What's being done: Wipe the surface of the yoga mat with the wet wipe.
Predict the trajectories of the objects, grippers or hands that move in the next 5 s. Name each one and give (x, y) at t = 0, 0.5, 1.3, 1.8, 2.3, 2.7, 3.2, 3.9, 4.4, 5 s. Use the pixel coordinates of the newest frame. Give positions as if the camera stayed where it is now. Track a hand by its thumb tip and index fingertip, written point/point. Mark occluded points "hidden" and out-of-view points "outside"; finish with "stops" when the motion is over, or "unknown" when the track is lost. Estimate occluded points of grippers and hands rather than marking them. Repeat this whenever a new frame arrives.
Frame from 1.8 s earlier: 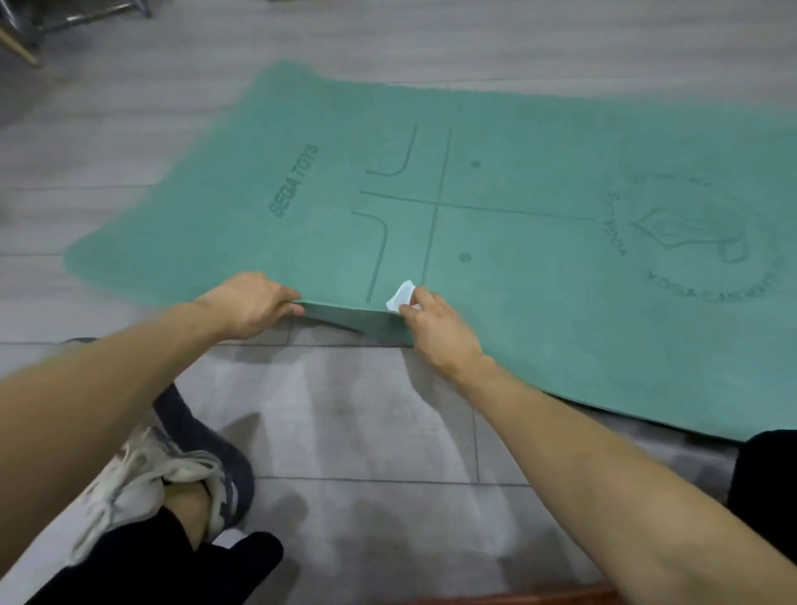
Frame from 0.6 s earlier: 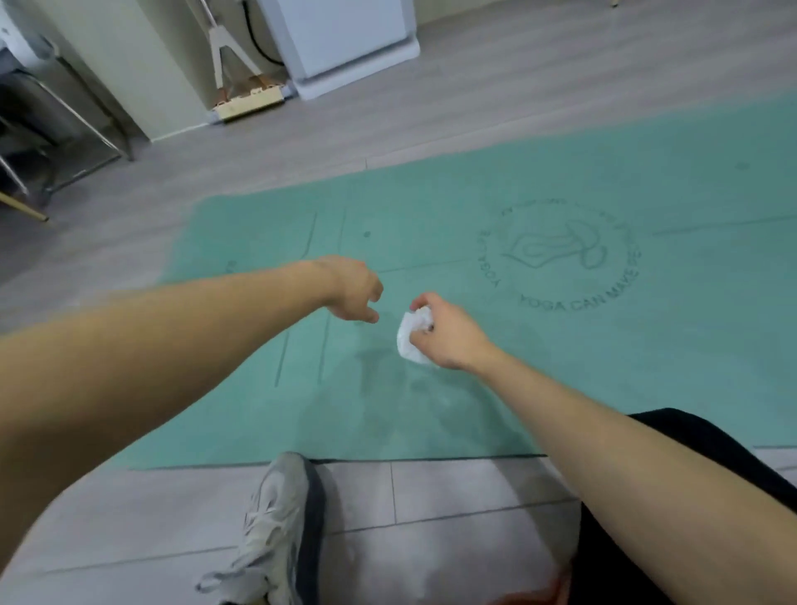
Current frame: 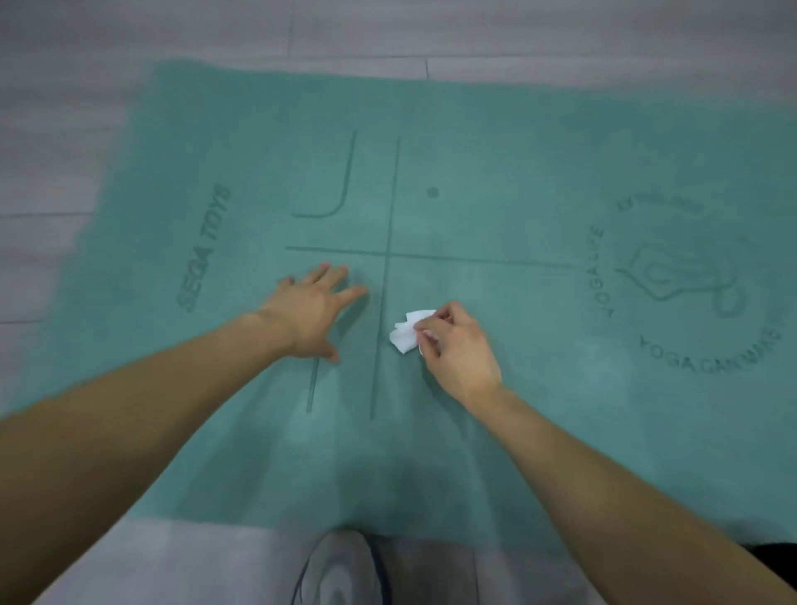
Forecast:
white wet wipe: (411, 331) (413, 328) (414, 253) (350, 303) (444, 248) (455, 244) (360, 369) (404, 327) (388, 383) (417, 376)
left hand: (336, 361)/(361, 282) (319, 350)/(374, 262) (330, 348)/(369, 251) (333, 345)/(361, 252) (334, 345)/(361, 254) (350, 318)/(355, 283) (342, 313)/(351, 281) (342, 312)/(352, 284) (345, 363)/(353, 321) (348, 397)/(353, 338)
right hand: (425, 335)/(421, 335) (431, 323)/(425, 315) (431, 253)/(429, 248) (370, 311)/(369, 306) (458, 249)/(454, 246) (469, 254)/(468, 248) (374, 367)/(371, 367) (421, 343)/(415, 330) (415, 389)/(401, 374) (427, 398)/(420, 384)

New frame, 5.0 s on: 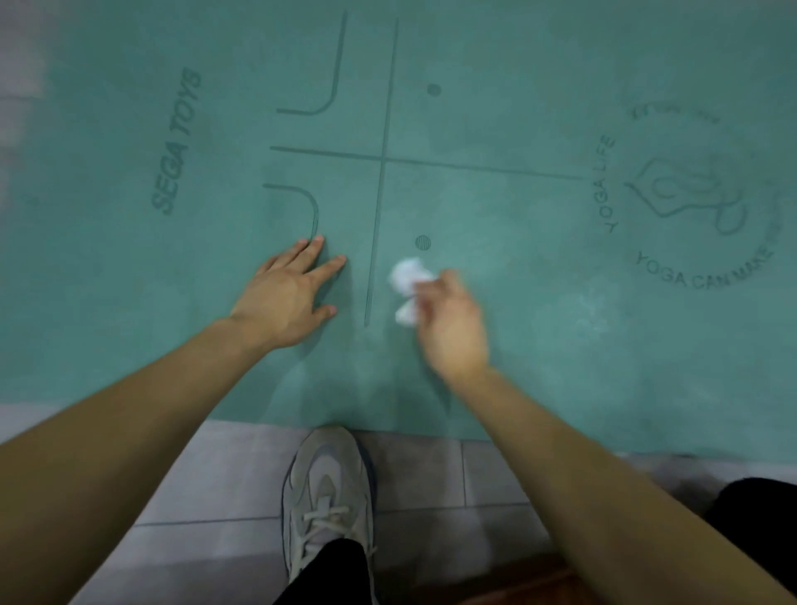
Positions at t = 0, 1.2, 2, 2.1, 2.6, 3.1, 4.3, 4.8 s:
white wet wipe: (411, 286) (418, 369) (556, 371) (482, 368) (408, 376) (511, 217) (467, 176) (563, 168)
left hand: (340, 305)/(345, 246) (338, 403)/(361, 296) (365, 385)/(371, 280) (378, 375)/(390, 267) (409, 317)/(432, 214) (419, 262)/(440, 147) (425, 258)/(429, 134) (428, 259)/(429, 135)
right hand: (421, 307)/(414, 294) (440, 374)/(432, 362) (565, 387)/(562, 375) (490, 387)/(488, 373) (428, 379)/(423, 372) (525, 218)/(519, 231) (485, 186)/(476, 183) (516, 183)/(543, 161)

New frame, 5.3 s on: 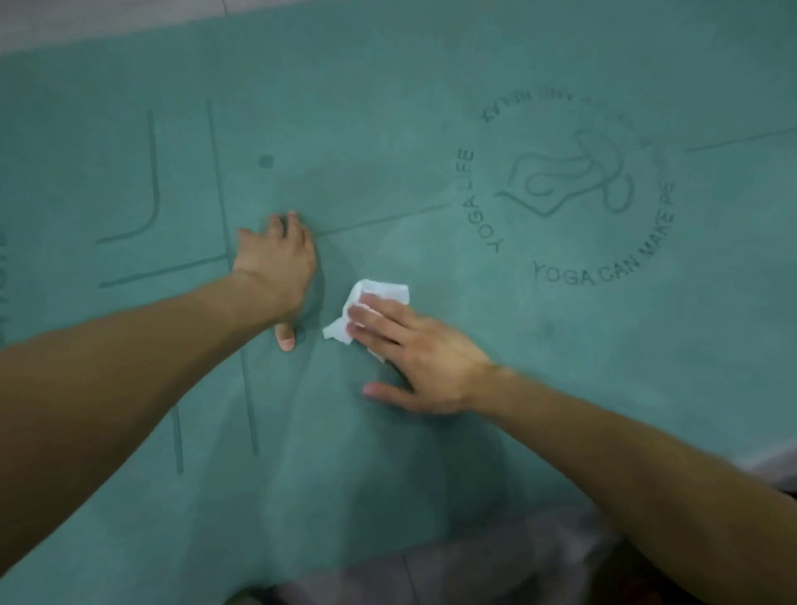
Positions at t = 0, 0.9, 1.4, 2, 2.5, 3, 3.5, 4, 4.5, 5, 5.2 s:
white wet wipe: (371, 308) (535, 216) (506, 286) (592, 321) (437, 509) (582, 443) (564, 425) (344, 457) (330, 518) (389, 491) (545, 456)
left hand: (291, 361)/(293, 220) (373, 371)/(363, 239) (365, 348)/(394, 316) (394, 448)/(394, 336) (378, 483)/(399, 348) (392, 522)/(414, 396) (376, 549)/(370, 509) (192, 540)/(180, 529) (284, 502)/(317, 411) (284, 507)/(340, 407) (299, 474)/(344, 403)
right hand: (364, 376)/(355, 319) (516, 251)/(523, 212) (478, 343)/(491, 288) (544, 356)/(568, 308) (453, 594)/(433, 506) (527, 490)/(569, 431) (544, 452)/(543, 414) (325, 523)/(335, 455) (330, 577)/(327, 508) (388, 547)/(389, 485) (487, 481)/(547, 449)

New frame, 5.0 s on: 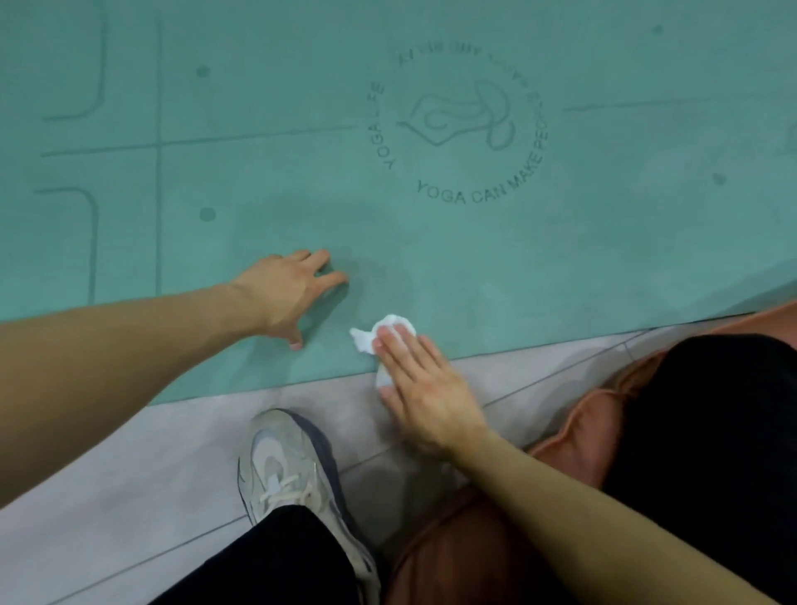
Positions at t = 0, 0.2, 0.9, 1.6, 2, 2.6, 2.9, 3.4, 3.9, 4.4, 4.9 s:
white wet wipe: (387, 338) (510, 303) (409, 274) (428, 189) (502, 140) (382, 149) (444, 98) (346, 118) (350, 120) (462, 89) (431, 131)
left hand: (302, 351)/(345, 276) (314, 324)/(348, 271) (335, 288)/(353, 202) (317, 232)/(314, 145) (317, 237)/(307, 140) (323, 229)/(314, 133) (321, 229)/(313, 132) (322, 227)/(313, 135) (322, 226)/(314, 134) (319, 232)/(314, 138) (315, 236)/(310, 154)
right hand: (388, 380)/(387, 334) (465, 325)/(512, 301) (420, 314)/(411, 266) (390, 243)/(425, 194) (464, 156)/(507, 141) (354, 205)/(379, 157) (418, 123)/(451, 98) (329, 166)/(346, 127) (348, 154)/(358, 116) (437, 106)/(466, 87) (405, 190)/(424, 142)

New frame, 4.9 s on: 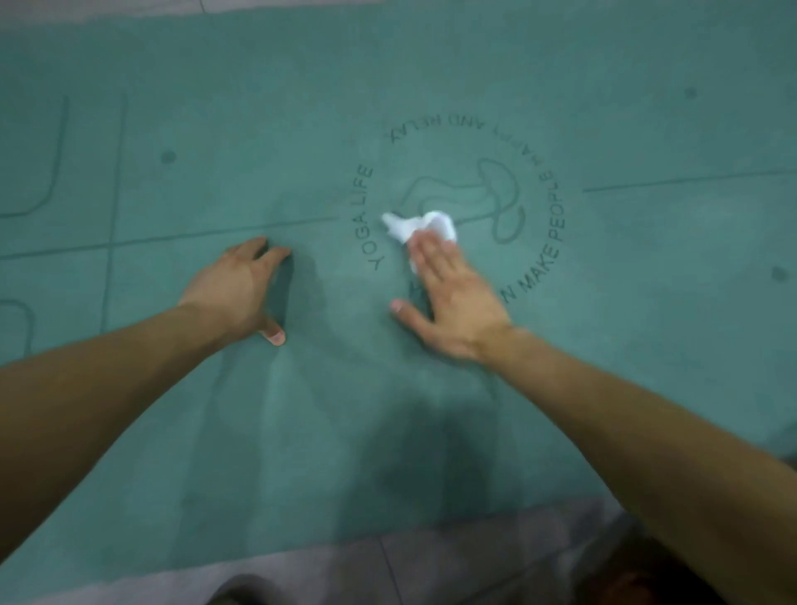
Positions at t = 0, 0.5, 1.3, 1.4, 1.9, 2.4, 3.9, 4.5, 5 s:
green yoga mat: (458, 206) (458, 206) (458, 206) (458, 206) (458, 206) (458, 206) (437, 233) (236, 218) (181, 198)
white wet wipe: (425, 230) (388, 314) (488, 254) (469, 276) (465, 180) (433, 319) (350, 441) (194, 498) (240, 447)
left hand: (287, 351)/(286, 250) (280, 341)/(309, 275) (378, 347)/(390, 301) (377, 349)/(391, 301) (376, 351)/(389, 302) (363, 381)/(376, 323) (86, 505)/(96, 499) outside (161, 514)/(149, 396)
right hand: (393, 301)/(417, 238) (396, 396)/(384, 319) (474, 321)/(483, 271) (481, 335)/(479, 294) (477, 214)/(470, 199) (441, 344)/(430, 330) (399, 496)/(364, 449) (220, 523)/(207, 495) (277, 455)/(259, 442)

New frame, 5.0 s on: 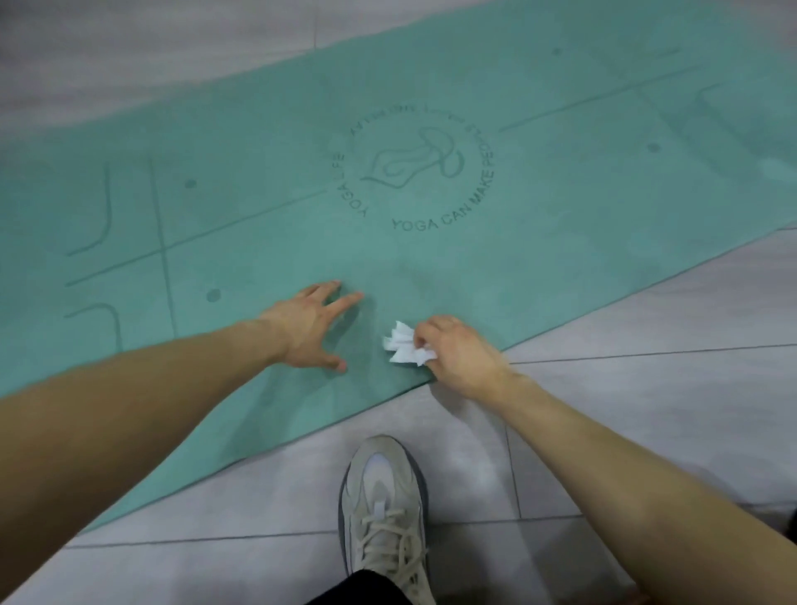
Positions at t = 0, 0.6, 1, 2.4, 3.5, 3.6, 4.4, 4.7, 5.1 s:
white wet wipe: (408, 346) (558, 348) (557, 344) hidden (427, 264) (448, 259) (407, 193) (431, 184) (442, 210)
left hand: (351, 368)/(361, 288) (455, 327)/(463, 254) (450, 326)/(460, 258) (447, 326)/(457, 258) (384, 295)/(367, 232) (360, 264)/(343, 227) (317, 274)/(313, 247) stops
right hand: (434, 360)/(423, 347) (555, 344)/(558, 320) (558, 348)/(563, 345) (562, 327)/(551, 315) (423, 237)/(432, 240) (419, 268)/(426, 238) (393, 208)/(401, 180) (424, 189)/(432, 163) (441, 222)/(434, 189)

